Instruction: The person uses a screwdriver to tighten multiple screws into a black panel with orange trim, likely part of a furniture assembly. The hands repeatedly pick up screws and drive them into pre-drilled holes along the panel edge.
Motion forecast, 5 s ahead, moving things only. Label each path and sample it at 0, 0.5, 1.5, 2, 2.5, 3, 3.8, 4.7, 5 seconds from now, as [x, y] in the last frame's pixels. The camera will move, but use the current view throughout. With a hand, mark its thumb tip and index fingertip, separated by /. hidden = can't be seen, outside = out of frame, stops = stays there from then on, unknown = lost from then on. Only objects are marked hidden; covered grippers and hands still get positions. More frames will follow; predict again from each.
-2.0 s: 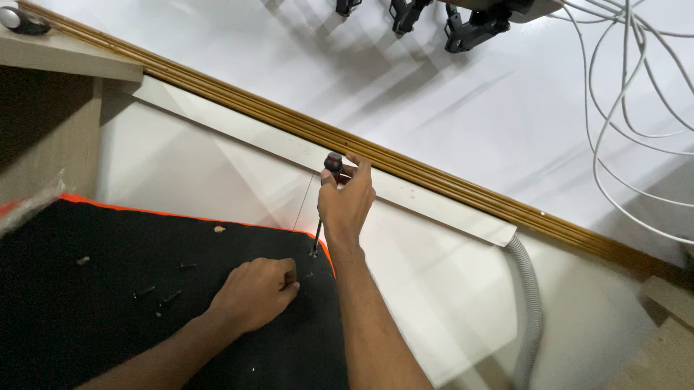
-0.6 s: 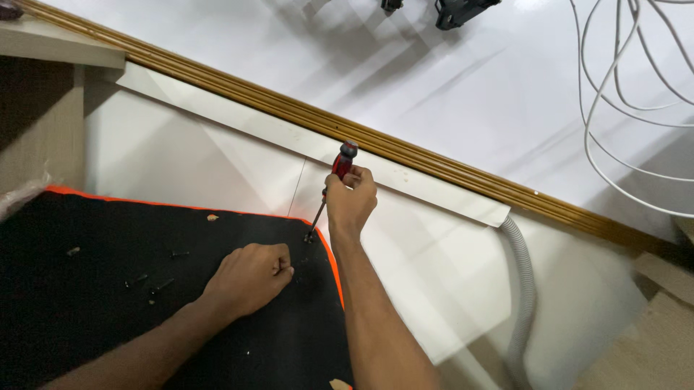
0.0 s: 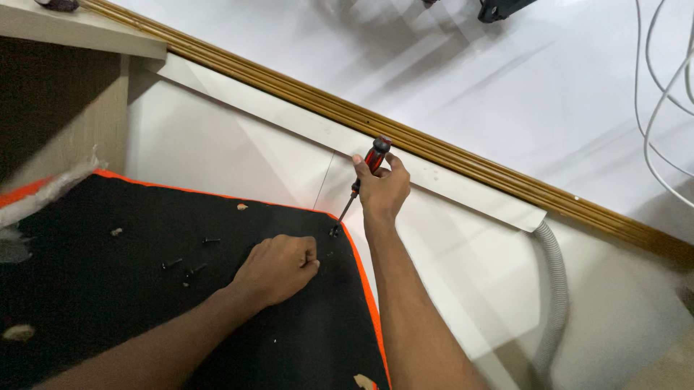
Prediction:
red and black screwdriver: [368, 169] [367, 168] [372, 175] [380, 182] [363, 168] [362, 166] [365, 172] [371, 174] [372, 174]
right hand: [354, 158]/[382, 159] [361, 171]/[374, 169] [361, 180]/[372, 178] [365, 179]/[365, 183] [353, 177]/[366, 175] [351, 183]/[367, 175] [351, 173]/[358, 172] [355, 172]/[361, 169] [360, 172]/[358, 175]

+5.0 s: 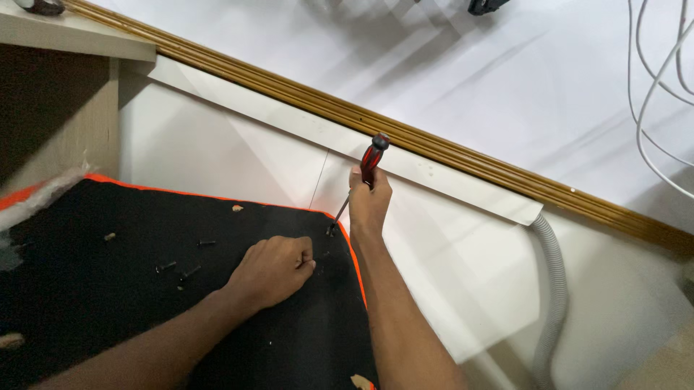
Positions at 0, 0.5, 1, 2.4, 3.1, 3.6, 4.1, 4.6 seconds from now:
left hand: [310, 265]/[303, 263] [309, 265]/[302, 263] [311, 266]/[303, 264] [324, 228]/[325, 210] [335, 230]/[331, 230] [336, 230]/[336, 225] [338, 241]/[336, 228] [339, 228]/[335, 223]
right hand: [354, 169]/[353, 171] [350, 165]/[357, 166] [351, 164]/[361, 167] [340, 173]/[362, 176] [347, 171]/[349, 169] [365, 172]/[357, 171] [368, 172]/[373, 163] [358, 172]/[368, 164]

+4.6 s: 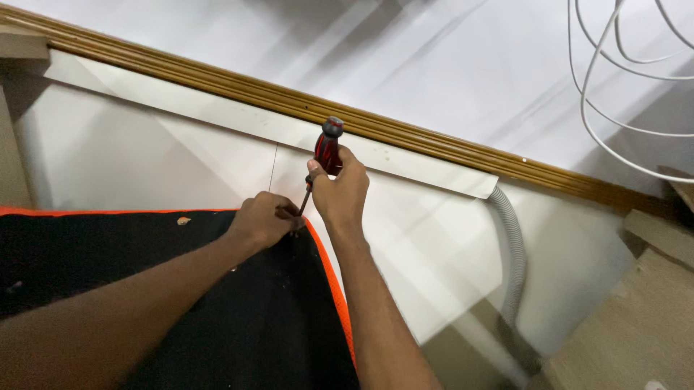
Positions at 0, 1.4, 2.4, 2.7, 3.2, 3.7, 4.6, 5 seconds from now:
red and black screwdriver: [323, 155] [310, 152] [307, 153] [306, 153] [307, 153] [319, 156] [301, 164] [304, 167]
left hand: [301, 223]/[296, 217] [300, 194]/[303, 193] [294, 200]/[290, 211] [292, 208]/[294, 214] [296, 209]/[292, 213] [294, 214]/[300, 212] [299, 220]/[301, 225] [290, 221]/[291, 230]
right hand: [313, 162]/[323, 152] [312, 156]/[313, 152] [297, 188]/[307, 184] [296, 190]/[301, 194] [300, 199]/[304, 198] [305, 199]/[303, 198] [300, 207]/[299, 203] [294, 208]/[298, 204]

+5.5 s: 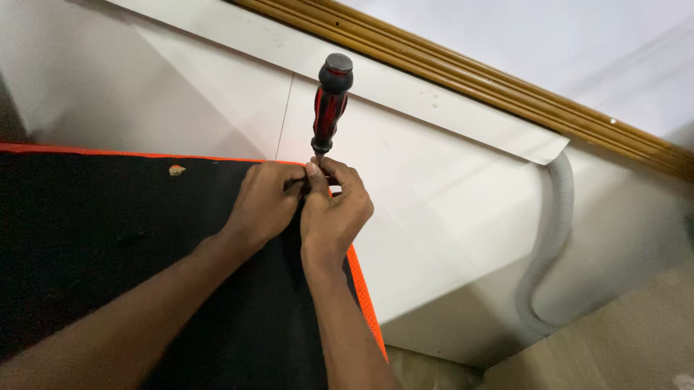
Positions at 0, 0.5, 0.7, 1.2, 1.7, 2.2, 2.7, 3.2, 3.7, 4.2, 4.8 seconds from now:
red and black screwdriver: [327, 116] [333, 121] [325, 121] [386, 166] [386, 203] [408, 220] [394, 222] [397, 232] [401, 207] [368, 200] [375, 214]
left hand: [301, 181]/[307, 187] [310, 187]/[312, 181] [309, 194]/[316, 176] [284, 162]/[301, 147] [298, 221]/[289, 210] [259, 286]/[253, 273] [266, 300]/[271, 249] [238, 278]/[220, 239] [260, 253]/[263, 221] [270, 284]/[274, 255] [258, 261]/[255, 254]
right hand: [314, 165]/[318, 159] [322, 173]/[314, 160] [321, 171]/[318, 163] [332, 164]/[333, 165] [336, 170]/[334, 177] [354, 200]/[349, 211] [342, 202]/[342, 210] [338, 208]/[340, 213] [332, 194]/[325, 210] [301, 186]/[296, 195] [308, 196]/[303, 203]

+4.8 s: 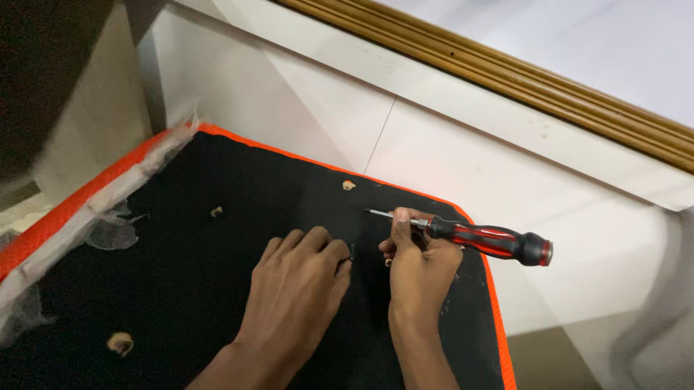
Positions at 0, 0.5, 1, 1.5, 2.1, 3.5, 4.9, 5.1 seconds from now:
red and black screwdriver: [468, 235] [464, 232] [463, 226] [443, 197] [379, 180] [311, 152] [247, 120] [243, 120]
left hand: [343, 267]/[340, 259] [312, 231]/[302, 234] [291, 212]/[295, 202] [262, 202]/[269, 193] [257, 222]/[279, 214] [262, 228]/[252, 212] [235, 223]/[229, 208] [238, 222]/[230, 208]
right hand: [397, 208]/[391, 215] [395, 207]/[391, 214] [391, 203]/[384, 213] [375, 188]/[371, 195] [313, 185]/[316, 195] [259, 185]/[268, 196] [216, 174]/[236, 187] [215, 177]/[229, 184]

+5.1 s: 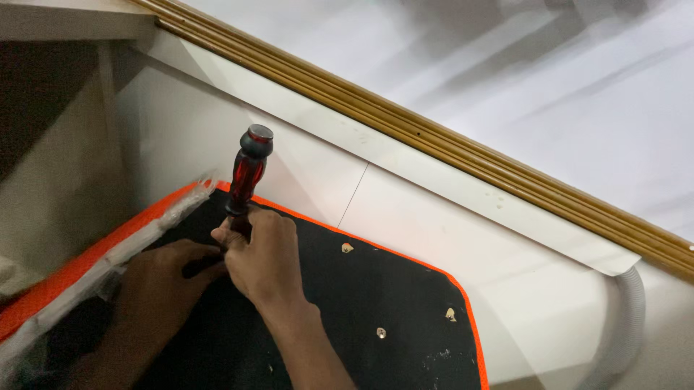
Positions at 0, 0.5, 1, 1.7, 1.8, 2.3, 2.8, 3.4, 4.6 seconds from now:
red and black screwdriver: [245, 180] [249, 176] [253, 186] [273, 188] [273, 191] [254, 190] [251, 181] [236, 196] [231, 192]
left hand: [226, 270]/[219, 256] [229, 267]/[220, 253] [229, 273]/[220, 250] [231, 266]/[226, 250] [234, 268]/[225, 254] [226, 255]/[228, 248] [236, 260]/[229, 245] [230, 259]/[234, 260] [233, 259]/[229, 250]
right hand: [212, 229]/[224, 236] [215, 228]/[230, 234] [217, 229]/[235, 236] [234, 234]/[239, 237] [230, 233]/[240, 240] [222, 230]/[224, 226] [220, 228]/[238, 234] [231, 238]/[234, 236] [219, 234]/[235, 242]

